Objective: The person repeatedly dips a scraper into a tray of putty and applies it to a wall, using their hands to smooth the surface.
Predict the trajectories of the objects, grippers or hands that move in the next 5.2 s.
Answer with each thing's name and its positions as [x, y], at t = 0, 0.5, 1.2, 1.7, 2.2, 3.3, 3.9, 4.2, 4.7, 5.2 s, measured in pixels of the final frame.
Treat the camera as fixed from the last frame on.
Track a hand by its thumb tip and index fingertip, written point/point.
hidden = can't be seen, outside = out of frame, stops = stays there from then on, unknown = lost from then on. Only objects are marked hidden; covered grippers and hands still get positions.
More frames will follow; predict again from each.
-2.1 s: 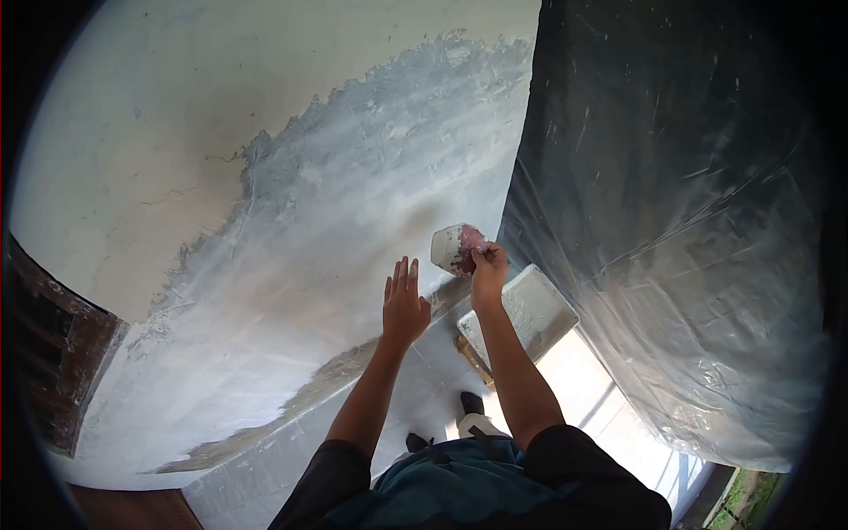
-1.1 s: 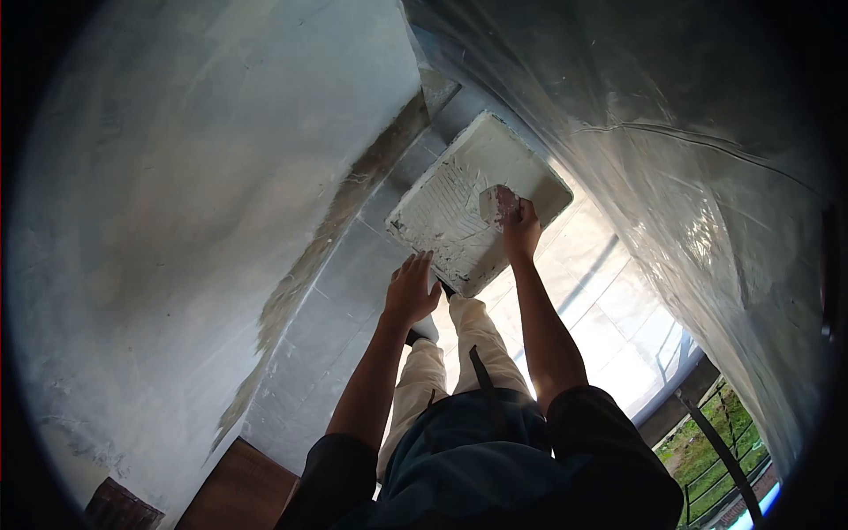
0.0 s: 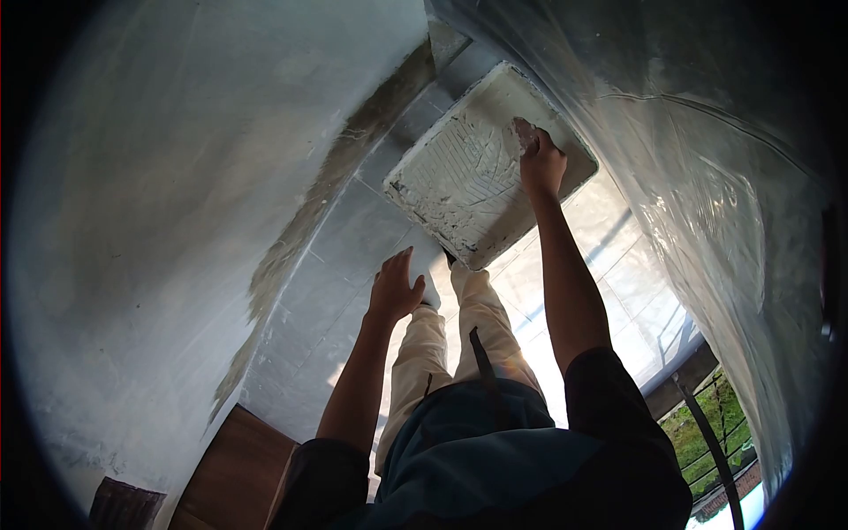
red putty scraper: [523, 134] [518, 130] [481, 182] [253, 210] hidden hidden hidden hidden hidden hidden
right hand: [533, 143]/[533, 129] [531, 135]/[528, 120] [487, 182]/[485, 175] [271, 211]/[258, 181] unknown

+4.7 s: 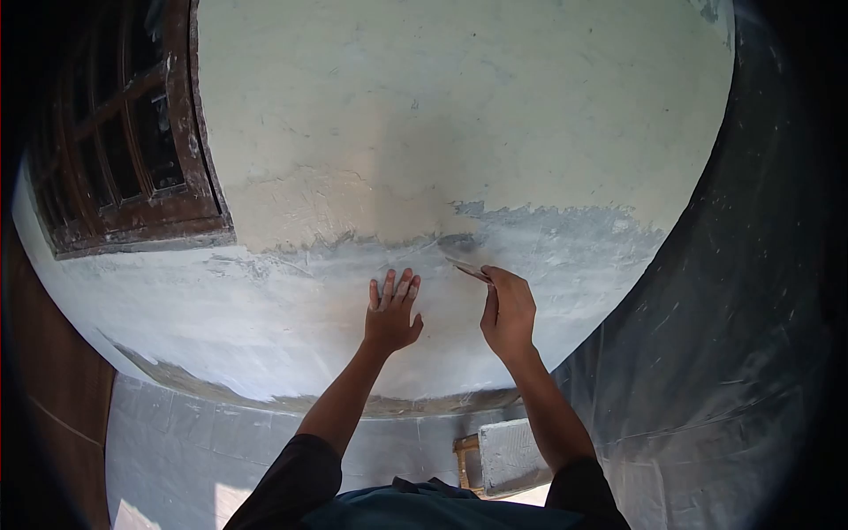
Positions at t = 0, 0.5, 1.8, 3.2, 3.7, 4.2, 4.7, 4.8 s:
red putty scraper: [469, 269] [495, 205] [507, 205] [490, 218] [509, 212] [478, 225] [466, 218] [504, 219]
right hand: [494, 289]/[489, 269] [520, 207]/[521, 183] [524, 206]/[528, 187] [512, 221]/[519, 206] [527, 215]/[536, 202] [500, 227]/[507, 214] [487, 224]/[495, 211] [521, 223]/[526, 212]

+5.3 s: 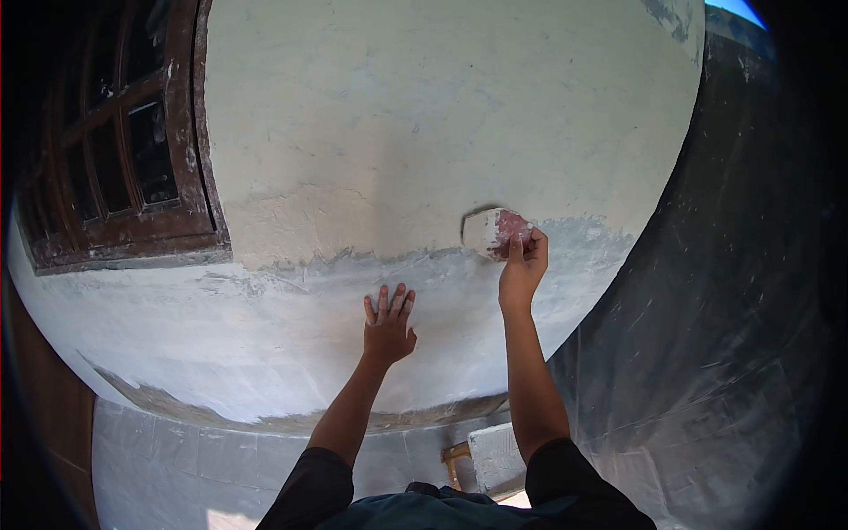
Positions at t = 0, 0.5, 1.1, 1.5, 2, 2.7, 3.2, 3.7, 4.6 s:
red putty scraper: [497, 235] [491, 229] [488, 230] [505, 231] [482, 241] [479, 234] [507, 244] [477, 237] [464, 249]
right hand: [515, 236]/[520, 226] [511, 230]/[516, 219] [509, 233]/[514, 224] [523, 232]/[528, 224] [502, 240]/[506, 231] [499, 236]/[504, 226] [523, 245]/[527, 238] [498, 240]/[502, 231] [483, 251]/[486, 244]

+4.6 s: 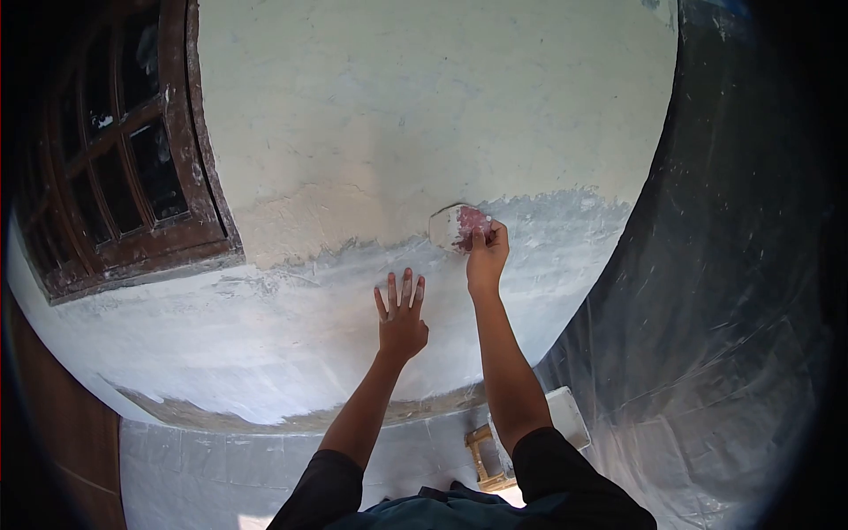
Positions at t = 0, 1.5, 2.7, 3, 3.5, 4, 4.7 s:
red putty scraper: [461, 229] [570, 394] [561, 414] [560, 414] [557, 416] [544, 429] [516, 353]
left hand: [417, 320]/[421, 278] [523, 418]/[530, 400] [506, 452]/[510, 437] [502, 457]/[505, 442] [493, 457]/[496, 441] [486, 462]/[488, 446] [472, 396]/[468, 370]
right hand: [479, 230]/[481, 223] [578, 397]/[579, 397] [565, 417]/[567, 412] [564, 417]/[566, 411] [561, 417]/[562, 412] [551, 426]/[553, 422] [528, 353]/[526, 344]

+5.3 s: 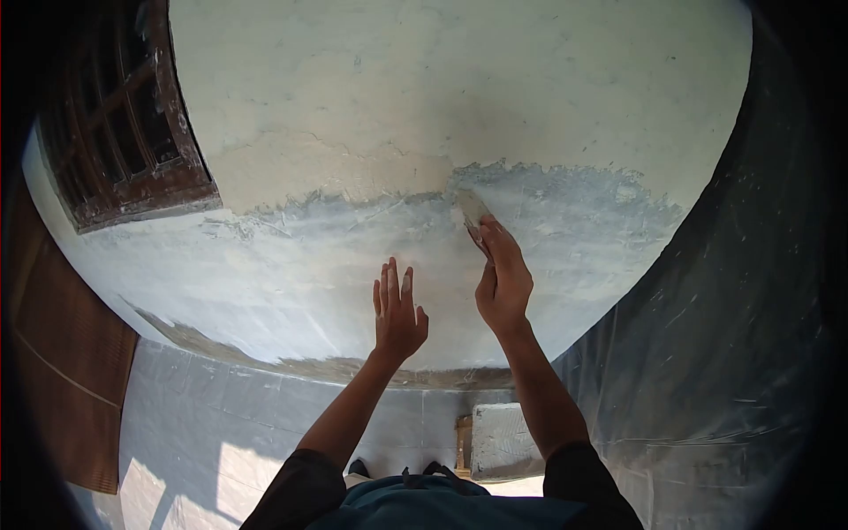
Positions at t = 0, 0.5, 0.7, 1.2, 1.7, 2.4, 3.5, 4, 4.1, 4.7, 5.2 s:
red putty scraper: [477, 220] [473, 209] [470, 208] [471, 208] [476, 222] [480, 177] [508, 160] [495, 171] [516, 160] [523, 166] [518, 181]
right hand: [491, 254]/[485, 225] [473, 244]/[458, 218] [462, 239]/[451, 216] [461, 234]/[452, 214] [463, 252]/[459, 234] [506, 175]/[498, 147] [528, 165]/[530, 138] [528, 168]/[526, 143] [539, 162]/[539, 135] [543, 168]/[553, 142] [538, 184]/[546, 163]

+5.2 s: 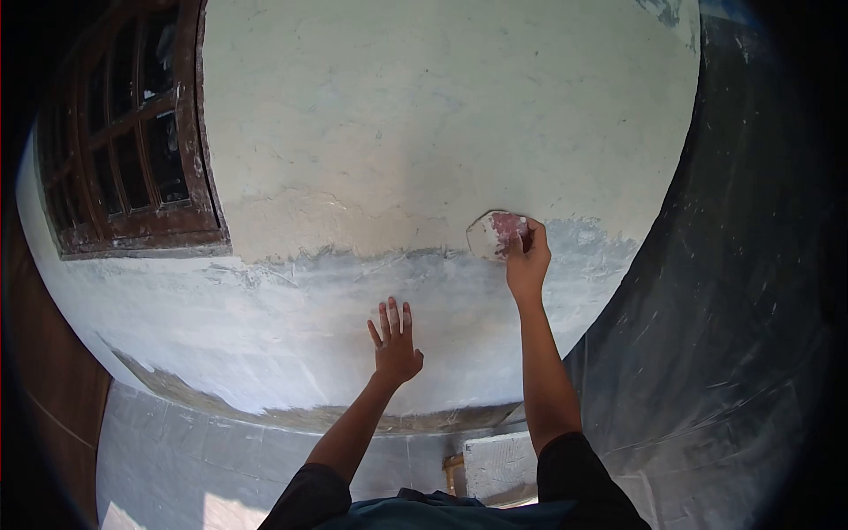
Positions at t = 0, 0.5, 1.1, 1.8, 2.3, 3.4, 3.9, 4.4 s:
red putty scraper: [500, 236] [505, 233] [498, 241] [518, 233] [497, 241] [518, 233] [506, 233] [530, 318]
right hand: [516, 237]/[522, 220] [523, 234]/[530, 218] [516, 240]/[522, 226] [527, 236]/[534, 223] [515, 241]/[520, 227] [533, 235]/[541, 224] [524, 236]/[529, 224] [543, 324]/[551, 319]

